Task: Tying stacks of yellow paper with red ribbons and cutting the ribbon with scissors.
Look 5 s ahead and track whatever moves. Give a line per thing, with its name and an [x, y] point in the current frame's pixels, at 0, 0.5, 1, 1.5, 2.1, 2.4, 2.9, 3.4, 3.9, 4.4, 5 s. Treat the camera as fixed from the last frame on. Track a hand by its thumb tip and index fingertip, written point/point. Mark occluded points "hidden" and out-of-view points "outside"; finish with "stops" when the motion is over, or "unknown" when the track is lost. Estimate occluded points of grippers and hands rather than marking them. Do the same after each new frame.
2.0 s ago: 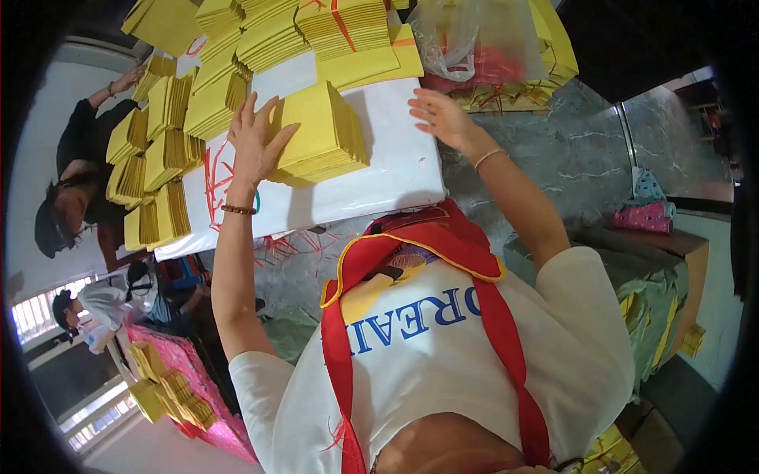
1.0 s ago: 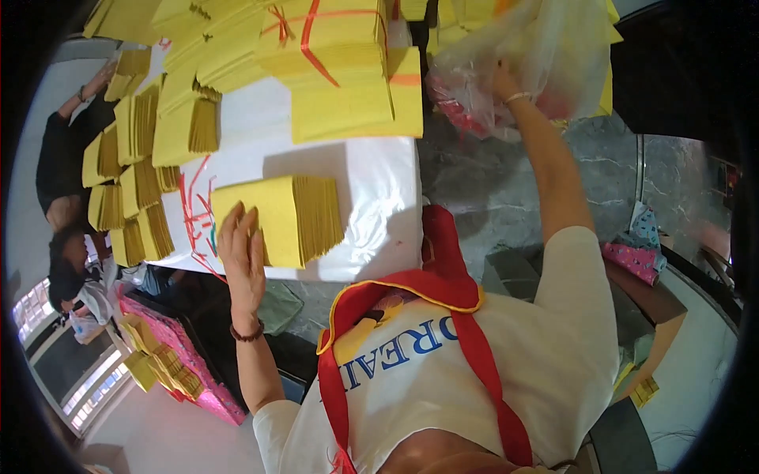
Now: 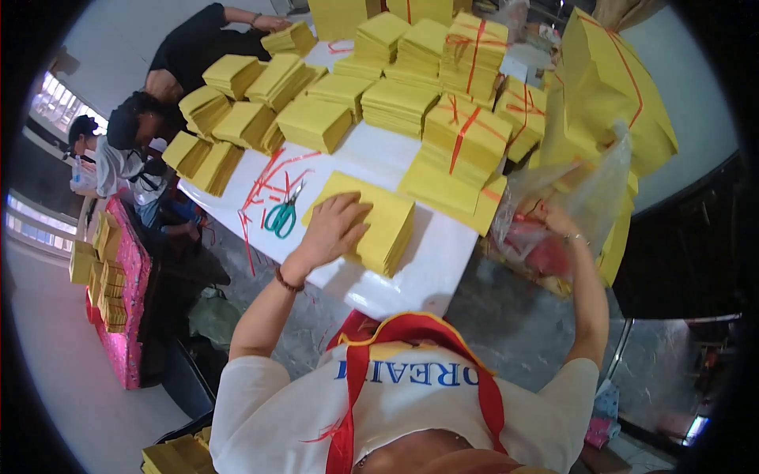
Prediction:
long red ribbon: hidden [559, 182] [357, 163] [381, 173] [394, 163] [412, 197] [389, 214] [381, 198] [388, 209] [396, 220] [484, 222]
left hand: [363, 227]/[366, 205] [348, 224]/[361, 198] [360, 220]/[361, 148] [335, 176]/[357, 178] [342, 186]/[360, 181] [350, 205]/[365, 194] [355, 215]/[371, 189] [356, 209]/[368, 191] [371, 197]/[390, 174] [394, 172]/[410, 143] [539, 183]/[537, 195]
right hand: [533, 209]/[531, 218] [643, 88]/[625, 85] [387, 139]/[365, 141] [537, 160]/[522, 154] [604, 89]/[602, 98] [596, 87]/[582, 103] [401, 147]/[397, 163] [374, 189]/[373, 200] [392, 174]/[383, 187] [456, 109]/[431, 115] [578, 131]/[548, 115]

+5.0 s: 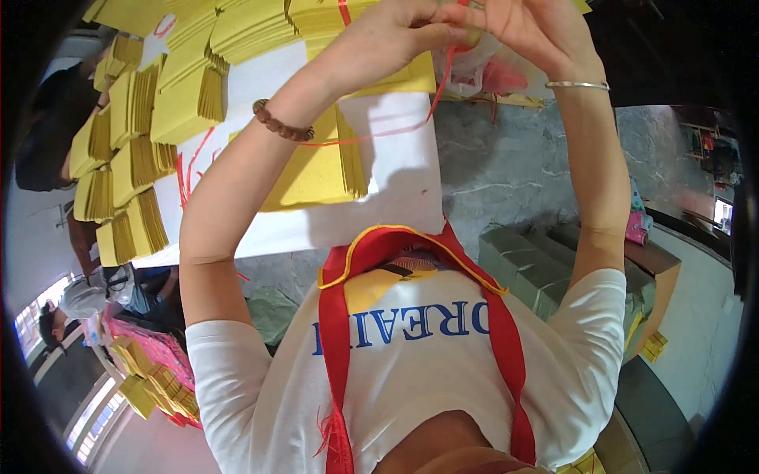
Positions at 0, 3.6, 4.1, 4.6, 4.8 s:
long red ribbon: [434, 104] [277, 265] [335, 272] [294, 273] [238, 141]
left hand: [482, 21]/[485, 36] [225, 418]/[201, 404] [288, 186]/[327, 141] [232, 258]/[266, 185] [262, 235]/[282, 170]

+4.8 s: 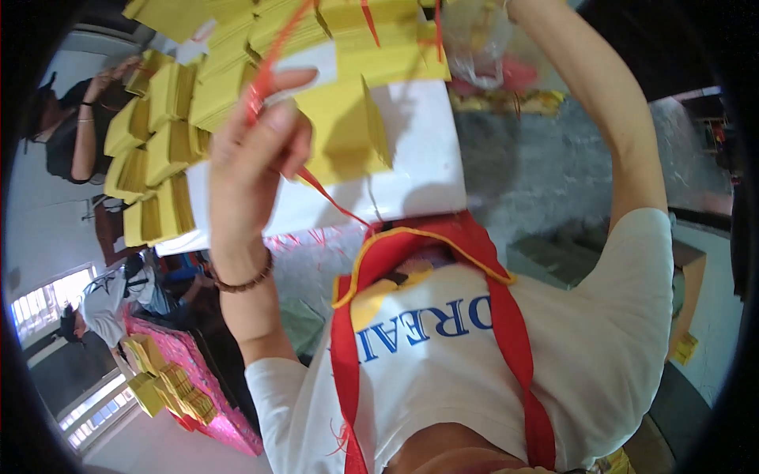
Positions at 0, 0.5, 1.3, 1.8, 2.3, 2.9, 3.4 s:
stack of yellow paper: [338, 130] [338, 130] [338, 130] [338, 130] [338, 130] [340, 142] [327, 156]
long red ribbon: [270, 65] [246, 77] [280, 93] [304, 136] [311, 133] [347, 143] [349, 146]
left hand: [281, 107]/[303, 75] [253, 154]/[270, 136] [279, 115]/[303, 106] [308, 188]/[330, 182] [323, 185]/[340, 178] [337, 204]/[346, 201] [346, 193]/[343, 194]
right hand: outside outside [259, 50]/[267, 71] [281, 56]/[295, 71] [283, 53]/[295, 68] [343, 104]/[335, 108] [340, 133]/[333, 138]

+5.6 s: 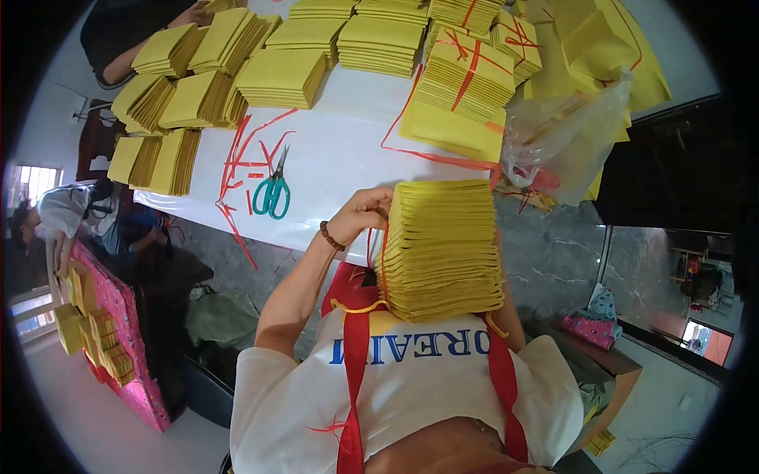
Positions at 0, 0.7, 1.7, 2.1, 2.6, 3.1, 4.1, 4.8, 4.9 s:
stack of yellow paper: [441, 249] [449, 257] [457, 264] [459, 258] [449, 257] [449, 251] [442, 271] [433, 232] [421, 224]
long red ribbon: [385, 243] [391, 257] [406, 256] [407, 251] [398, 258] [397, 243] [394, 143] [426, 149] [411, 256]
left hand: [382, 226]/[407, 198] [391, 224]/[413, 208] [481, 180]/[491, 170] [427, 182]/[429, 175] [403, 219]/[413, 206] [399, 212]/[407, 199] [487, 221]/[513, 210] [447, 241]/[467, 204] [425, 212]/[441, 178]
right hand: [491, 218]/[474, 213] [440, 190]/[422, 184] [407, 203]/[391, 206] [416, 199]/[399, 202] [418, 199]/[401, 204] [438, 200]/[419, 203] [457, 198]/[436, 200] stops

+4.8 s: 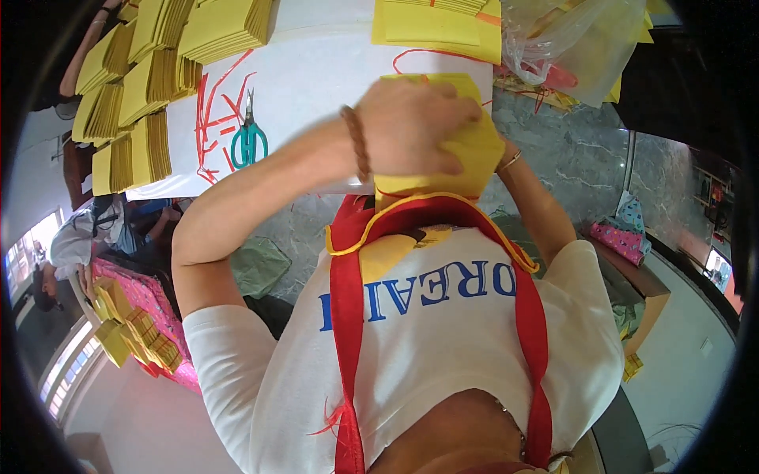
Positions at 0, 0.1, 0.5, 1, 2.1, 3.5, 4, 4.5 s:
stack of yellow paper: [436, 148] [420, 140] [353, 77] [370, 80] [370, 86] stops
long red ribbon: [415, 52] [417, 177] [340, 93] [363, 92] [359, 82] [332, 93] [339, 73] [328, 77]
left hand: [451, 163]/[471, 113] [419, 129]/[434, 84] [301, 72]/[295, 68] [325, 64]/[299, 64] [407, 14]/outside [324, 57]/[340, 45] [230, 41]/[232, 13] [317, 52]/[321, 27]
right hand: [459, 109]/[434, 115] [459, 105]/[433, 114] [463, 71]/[437, 73] outside/[426, 17] [324, 63]/[317, 60] [336, 59]/[327, 57] [346, 49]/[341, 49] [342, 51]/[337, 49]

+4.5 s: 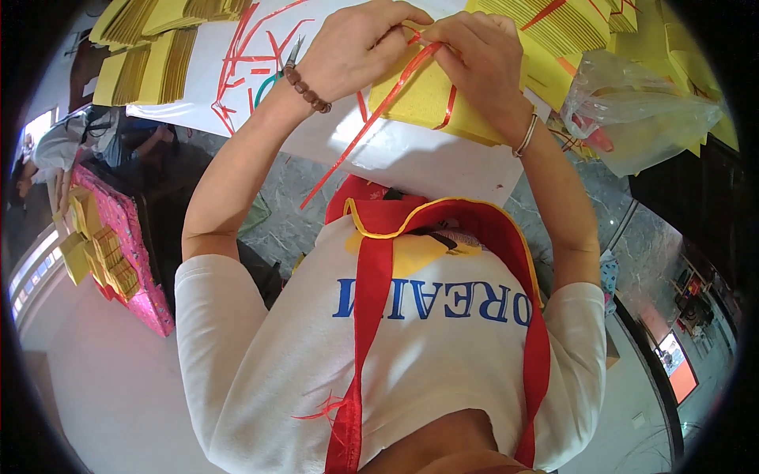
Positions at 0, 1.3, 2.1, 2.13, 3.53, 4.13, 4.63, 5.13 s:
long red ribbon: [413, 65] [451, 74] [427, 69] [427, 69] [420, 79] [410, 62] [409, 67] [417, 63]
left hand: [417, 36]/[432, 12] [389, 57]/[391, 41] [401, 64]/[404, 35] [409, 64]/[413, 28] [384, 63]/[387, 51] [391, 58]/[394, 52] [396, 49]/[396, 44] [390, 33]/[398, 25]
right hand: [434, 44]/[433, 39] [460, 83]/[465, 75] [406, 74]/[398, 62] [405, 75]/[398, 62] [410, 73]/[412, 70] [415, 43]/[415, 39] [411, 47]/[419, 44] [412, 48]/[421, 43]

